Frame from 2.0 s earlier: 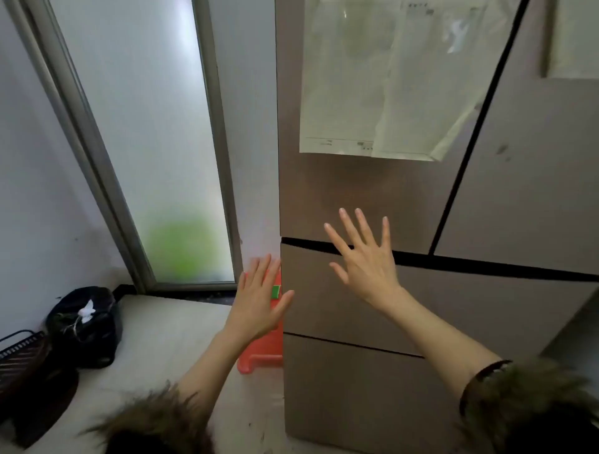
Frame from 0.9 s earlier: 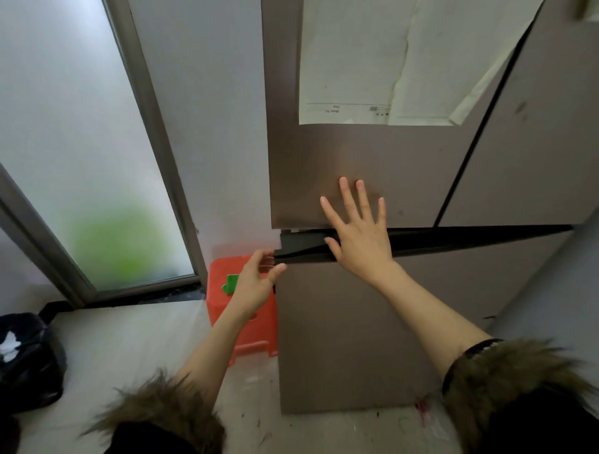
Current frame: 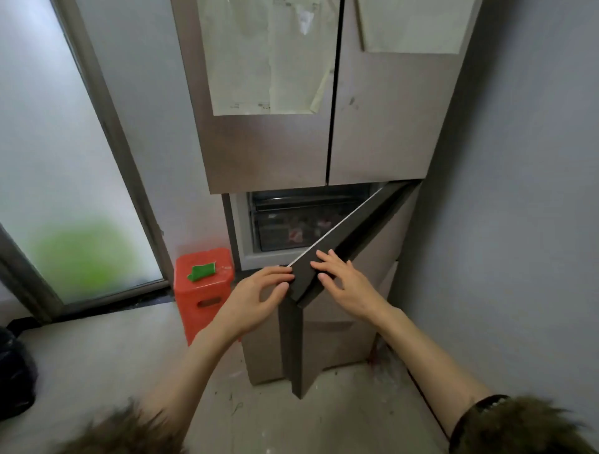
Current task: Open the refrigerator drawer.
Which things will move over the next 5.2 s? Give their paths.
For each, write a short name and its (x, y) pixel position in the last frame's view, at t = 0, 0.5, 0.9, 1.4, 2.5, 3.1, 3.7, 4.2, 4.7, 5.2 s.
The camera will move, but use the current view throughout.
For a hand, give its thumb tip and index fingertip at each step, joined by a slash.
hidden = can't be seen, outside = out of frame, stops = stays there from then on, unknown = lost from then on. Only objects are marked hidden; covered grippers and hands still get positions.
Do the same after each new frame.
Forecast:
brown refrigerator compartment door: (351, 276) (409, 307) (447, 293) (457, 281) (455, 265) stops
clear plastic refrigerator drawer: (299, 227) (299, 227) (299, 227) (299, 227) (299, 227) (299, 227) (312, 227) (315, 228) (319, 233) (323, 240)
left hand: (288, 283)/(298, 275) (399, 324)/(423, 295) (529, 341)/(571, 313) outside (297, 250)/(293, 231) (275, 224)/(270, 224) (261, 221)/(273, 214) (259, 223)/(272, 220) (262, 232)/(273, 234) (266, 245)/(275, 247)
right hand: (318, 273)/(308, 259) (452, 318)/(450, 300) outside outside (327, 246)/(329, 226) (333, 214)/(325, 215) (348, 213)/(332, 211) (351, 211)/(334, 214) (357, 218)/(339, 223) (364, 228)/(346, 232)

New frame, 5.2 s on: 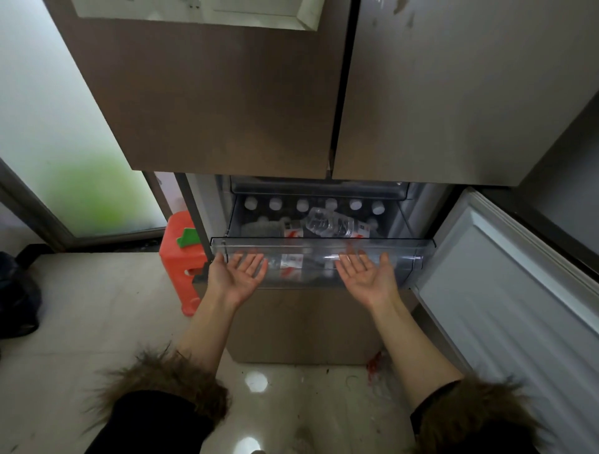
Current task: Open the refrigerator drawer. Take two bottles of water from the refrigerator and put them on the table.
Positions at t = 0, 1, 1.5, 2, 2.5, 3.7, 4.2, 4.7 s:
clear plastic refrigerator drawer: (320, 249) (320, 263) stops
water bottle with red-white label: (273, 229) (273, 229) (273, 229) (273, 229) (280, 244) (279, 249) (279, 245) (285, 234)
water bottle with red-white label: (337, 225) (337, 225) (337, 225) (337, 225) (341, 241) (339, 247) (343, 245) (347, 244)
left hand: (224, 252)/(243, 252) (221, 272)/(244, 274) (226, 273)/(240, 284) (285, 244)/(281, 224) (295, 263)/(292, 235) (285, 271)/(287, 242) (285, 261)/(287, 239) (287, 252)/(287, 229)
right hand: (381, 250)/(353, 248) (379, 269)/(362, 276) (366, 267)/(359, 272) (352, 253)/(356, 237) (333, 254)/(337, 231) (330, 224)/(334, 236) unknown

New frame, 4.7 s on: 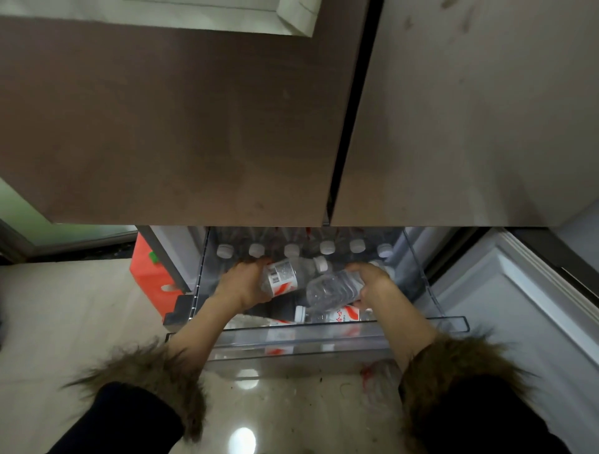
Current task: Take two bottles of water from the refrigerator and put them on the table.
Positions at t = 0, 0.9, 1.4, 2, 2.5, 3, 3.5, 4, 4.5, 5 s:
water bottle with red-white label: (271, 280) (252, 291) outside hidden hidden hidden hidden hidden hidden hidden
water bottle with red-white label: (346, 286) (350, 321) (329, 443) hidden hidden hidden hidden hidden hidden hidden
left hand: (275, 294)/(274, 263) (254, 316)/(243, 258) outside unknown
right hand: (341, 269)/(342, 274) (351, 286)/(332, 293) outside/(299, 407) unknown

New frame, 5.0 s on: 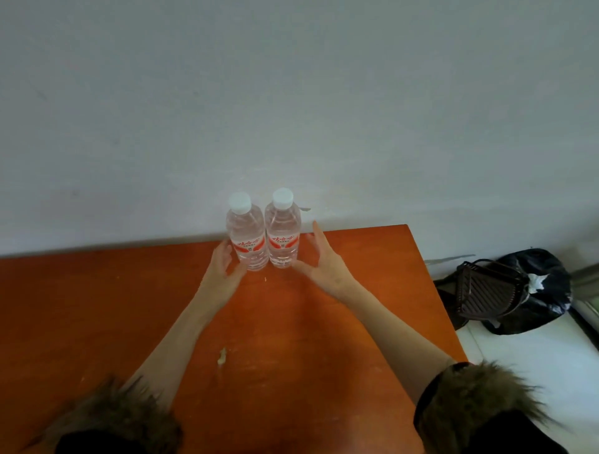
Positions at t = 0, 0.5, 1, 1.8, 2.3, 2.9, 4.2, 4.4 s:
left hand: (258, 257)/(235, 232) outside/(567, 371) unknown
right hand: (284, 261)/(314, 218) outside unknown

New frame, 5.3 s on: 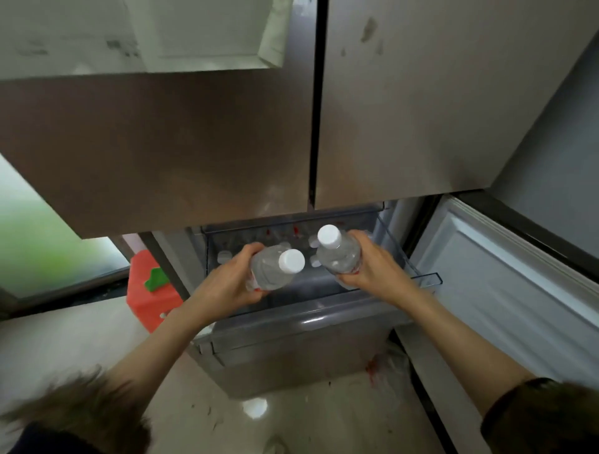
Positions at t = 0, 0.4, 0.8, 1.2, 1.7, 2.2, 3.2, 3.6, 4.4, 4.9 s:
water bottle with red-white label: (269, 269) (243, 349) hidden hidden hidden hidden hidden hidden hidden hidden
water bottle with red-white label: (341, 255) (398, 306) hidden hidden hidden hidden hidden hidden hidden hidden
left hand: (272, 294)/(266, 247) (270, 328)/(204, 273) outside unknown
right hand: (331, 274)/(340, 239) (339, 287)/(359, 225) outside unknown

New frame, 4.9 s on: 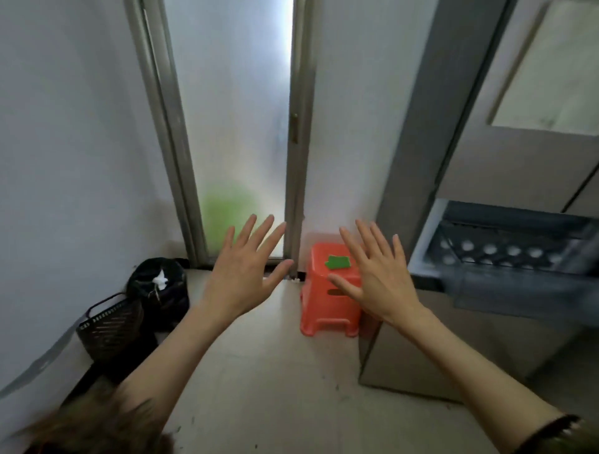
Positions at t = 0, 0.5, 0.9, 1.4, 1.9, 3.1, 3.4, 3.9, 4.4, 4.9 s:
water bottle with red-white label: hidden hidden (453, 262) (453, 262) (451, 259) (476, 236) (487, 251) (472, 254) (466, 257) (492, 238)
water bottle with red-white label: hidden hidden (473, 263) (473, 263) (468, 262) (512, 245) (514, 258) (499, 258) (497, 259) (527, 241)
left hand: (290, 262)/(281, 229) (451, 249)/(443, 226) (487, 246)/(480, 230) (472, 248)/(461, 231) (458, 246)/(448, 240) (485, 227)/(476, 223) (496, 230)/(487, 226) (485, 236)/(467, 228) (487, 253)/(465, 238) (518, 236)/(494, 213)
right hand: (327, 273)/(341, 227) (476, 255)/(488, 229) (499, 252)/(506, 236) (494, 248)/(487, 256) (472, 242)/(468, 245) (529, 237)/(535, 243) (531, 239)/(540, 241) (509, 240)/(512, 236) (509, 256)/(504, 240) (535, 239)/(540, 218)

